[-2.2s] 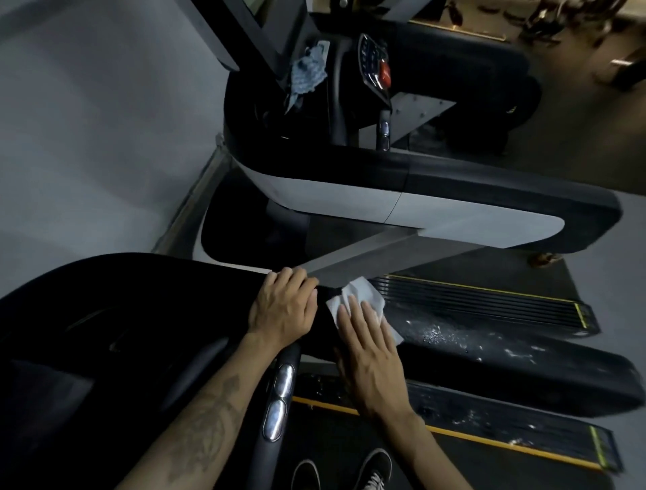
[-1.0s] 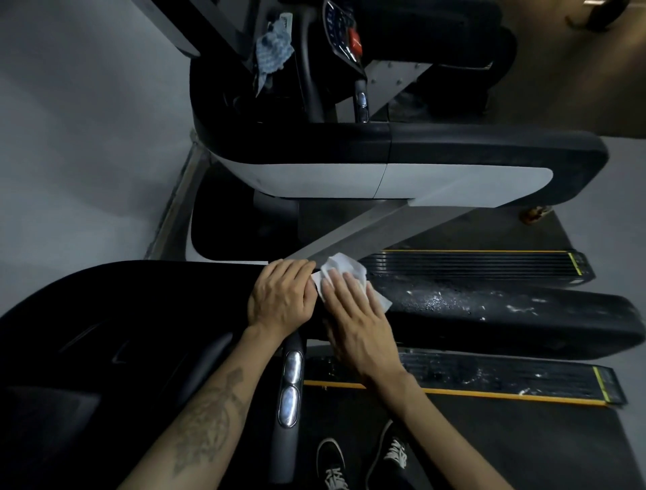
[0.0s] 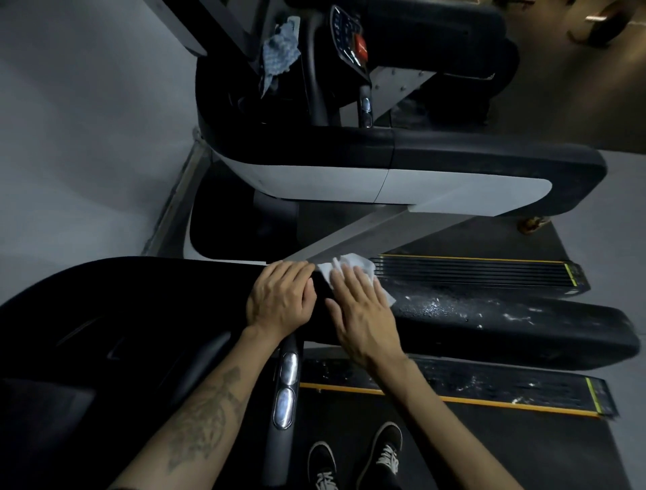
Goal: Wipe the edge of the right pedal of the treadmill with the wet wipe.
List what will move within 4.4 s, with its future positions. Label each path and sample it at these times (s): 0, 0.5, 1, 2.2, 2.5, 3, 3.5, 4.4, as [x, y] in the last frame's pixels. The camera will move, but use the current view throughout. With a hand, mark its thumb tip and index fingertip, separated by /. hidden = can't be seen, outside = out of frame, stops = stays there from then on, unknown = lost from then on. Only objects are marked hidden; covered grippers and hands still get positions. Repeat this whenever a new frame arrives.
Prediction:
white wet wipe: [355, 277] [364, 273] [371, 280] [352, 273] [356, 285] [355, 284] [365, 285] [382, 283]
left hand: [307, 276]/[307, 265] [307, 276]/[308, 264] [307, 276]/[308, 264] [307, 276]/[307, 263] [306, 276]/[307, 264] [321, 293]/[323, 267] [328, 297]/[326, 269] [342, 286]/[332, 266]
right hand: [332, 299]/[337, 268] [335, 282]/[337, 261] [344, 279]/[345, 266] [335, 291]/[342, 266] [332, 318]/[344, 285] [334, 322]/[341, 286] [347, 320]/[352, 283] [362, 314]/[371, 279]

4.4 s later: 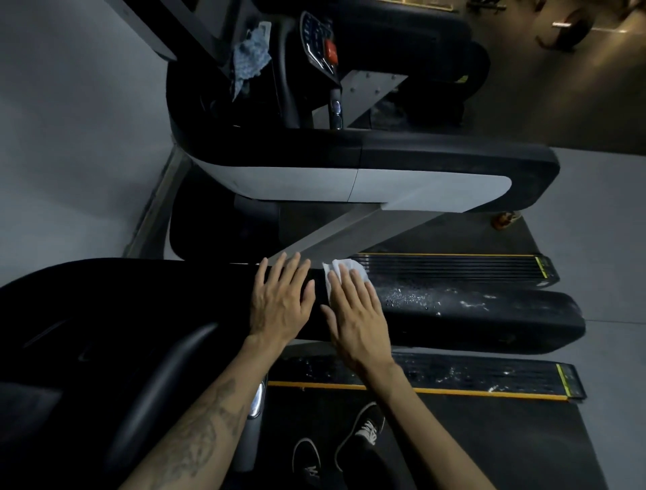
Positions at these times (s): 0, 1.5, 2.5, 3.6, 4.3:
white wet wipe: [346, 276] [366, 271] [373, 285] [377, 287] [387, 301]
left hand: [308, 280]/[300, 262] [324, 280]/[318, 263] stops
right hand: [327, 306]/[337, 273] [357, 276]/[363, 272] [344, 314]/[364, 280] [353, 321]/[371, 281] [351, 329]/[365, 286]

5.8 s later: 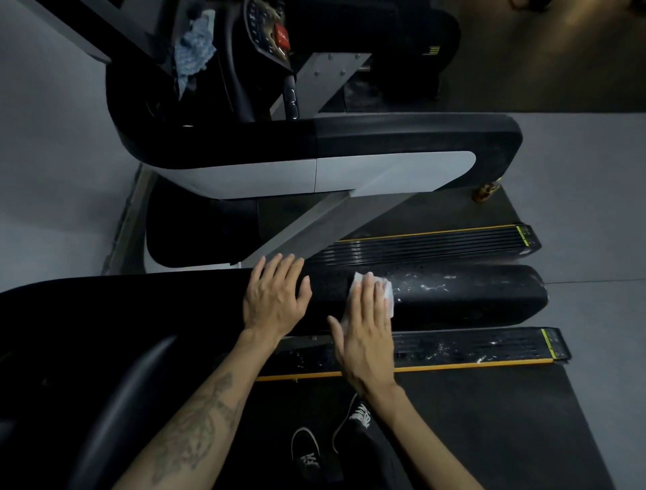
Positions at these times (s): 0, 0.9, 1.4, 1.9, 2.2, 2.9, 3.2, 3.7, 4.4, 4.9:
white wet wipe: [371, 293] [366, 282] [366, 278] [369, 276] [391, 280] [389, 279] [381, 287] [392, 285] [391, 284] [421, 285]
left hand: [302, 277]/[294, 262] [310, 273]/[304, 263] [312, 275]/[307, 261] [317, 280]/[311, 258] [317, 279]/[311, 261] [335, 276]/[325, 260] [339, 276]/[324, 260] [342, 278]/[327, 259] [344, 277]/[328, 257] [365, 277]/[360, 255]
right hand: [334, 315]/[361, 282] [335, 294]/[346, 267] [333, 276]/[334, 266] [339, 280]/[338, 263] [358, 282]/[369, 265] [364, 296]/[370, 265] [353, 313]/[363, 274] [363, 311]/[372, 275] [363, 312]/[371, 275] [390, 306]/[400, 272]

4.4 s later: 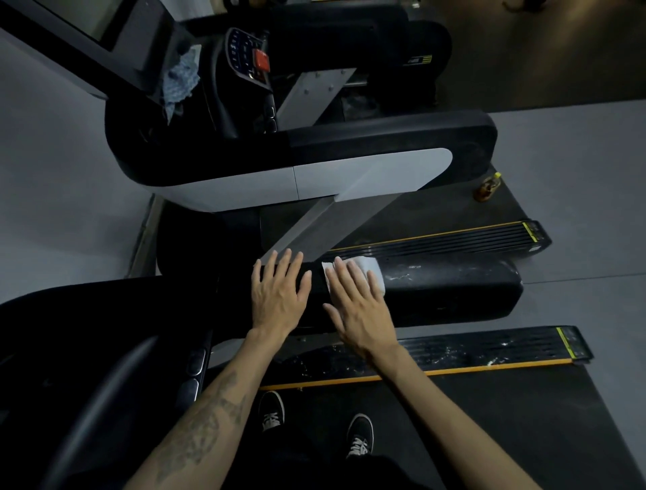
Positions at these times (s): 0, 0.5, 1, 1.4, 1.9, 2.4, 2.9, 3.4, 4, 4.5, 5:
white wet wipe: [354, 276] [384, 275] [387, 286] [389, 282] [384, 277] [385, 273] [382, 268] [381, 265] [408, 267] [422, 273] [405, 276]
left hand: [307, 271]/[296, 255] [329, 270]/[326, 251] [330, 268]/[323, 254] [330, 268]/[323, 254] [328, 268]/[322, 255] [328, 268]/[322, 256] [328, 268]/[323, 255] [328, 269]/[324, 256] [338, 267]/[333, 255] [362, 267]/[351, 252] [360, 267]/[351, 253]
right hand: [327, 305]/[335, 269] [354, 297]/[365, 265] [348, 309]/[369, 273] [352, 301]/[372, 270] [351, 289]/[361, 265] [352, 267]/[358, 260] [350, 268]/[358, 250] [360, 286]/[365, 262] [382, 276]/[395, 257] [400, 292]/[406, 268] [379, 301]/[391, 273]

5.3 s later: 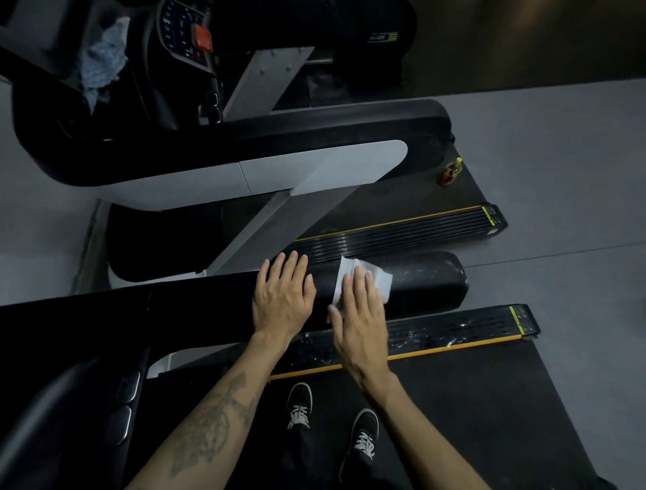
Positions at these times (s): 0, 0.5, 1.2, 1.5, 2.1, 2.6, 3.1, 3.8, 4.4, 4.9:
white wet wipe: [362, 281] [350, 278] [363, 276] [348, 277] [387, 273] [394, 277] [393, 282] [402, 289] [414, 274] [418, 269]
left hand: [305, 274]/[297, 259] [304, 274]/[296, 259] [306, 274]/[297, 259] [306, 274]/[297, 259] [305, 274]/[297, 259] [331, 291]/[325, 264] [340, 289]/[332, 265] [343, 293]/[335, 266] [362, 272]/[357, 253] [367, 273]/[356, 252]
right hand: [334, 305]/[349, 277] [320, 302]/[333, 273] [344, 262]/[347, 261] [325, 265]/[327, 264] [369, 269]/[374, 254] [373, 292]/[382, 265] [369, 309]/[378, 275] [374, 311]/[392, 279] [382, 285]/[403, 262] [385, 282]/[406, 258]

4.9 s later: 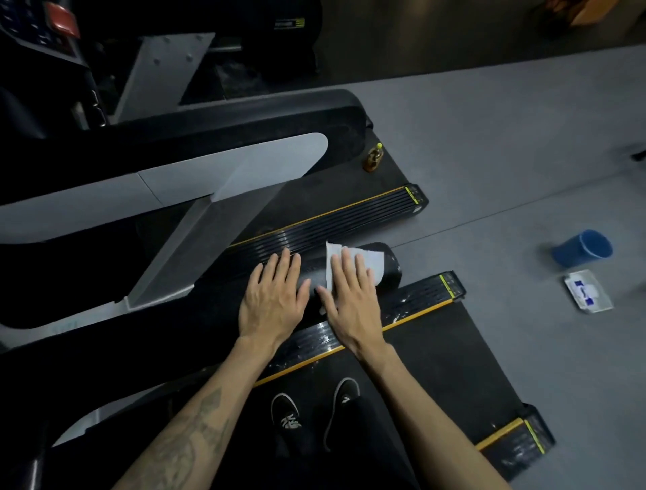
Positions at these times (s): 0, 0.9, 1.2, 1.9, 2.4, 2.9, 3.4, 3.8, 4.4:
white wet wipe: [353, 266] [346, 267] [351, 267] [361, 265] [376, 266] [382, 264] [391, 266] stops
left hand: [303, 279]/[289, 257] [302, 278]/[289, 259] [302, 278]/[289, 258] [301, 279]/[291, 259] [330, 274]/[316, 254] [348, 272]/[333, 252] [354, 267]/[339, 248] [358, 269]/[345, 247] [362, 270]/[347, 248]
right hand: [323, 285]/[340, 255] [327, 257]/[328, 243] [332, 258]/[332, 253] [347, 262]/[351, 240] [370, 270]/[376, 248] [376, 267]/[378, 248] [385, 279]/[392, 254] [388, 281]/[394, 256] [384, 271]/[388, 248]

